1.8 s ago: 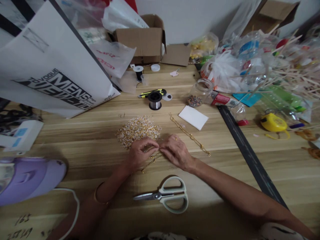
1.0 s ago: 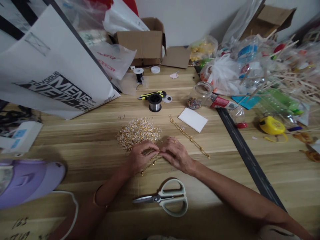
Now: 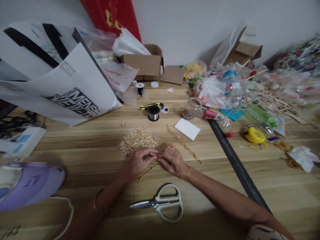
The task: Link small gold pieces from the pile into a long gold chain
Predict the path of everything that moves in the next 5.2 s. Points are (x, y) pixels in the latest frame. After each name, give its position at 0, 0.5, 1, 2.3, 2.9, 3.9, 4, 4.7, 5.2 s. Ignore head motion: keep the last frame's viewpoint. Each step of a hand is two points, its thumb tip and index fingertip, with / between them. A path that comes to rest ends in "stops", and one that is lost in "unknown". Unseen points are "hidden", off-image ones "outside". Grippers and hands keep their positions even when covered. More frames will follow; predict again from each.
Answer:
left hand: (156, 157)/(158, 154) (155, 155)/(156, 152) (156, 155)/(157, 151) (151, 153)/(151, 155) (154, 155)/(152, 158) (156, 156)/(155, 156) stops
right hand: (159, 160)/(158, 160) (162, 160)/(162, 160) (161, 160)/(162, 155) (164, 152)/(163, 155) (164, 152)/(164, 154) (162, 158)/(162, 159) stops

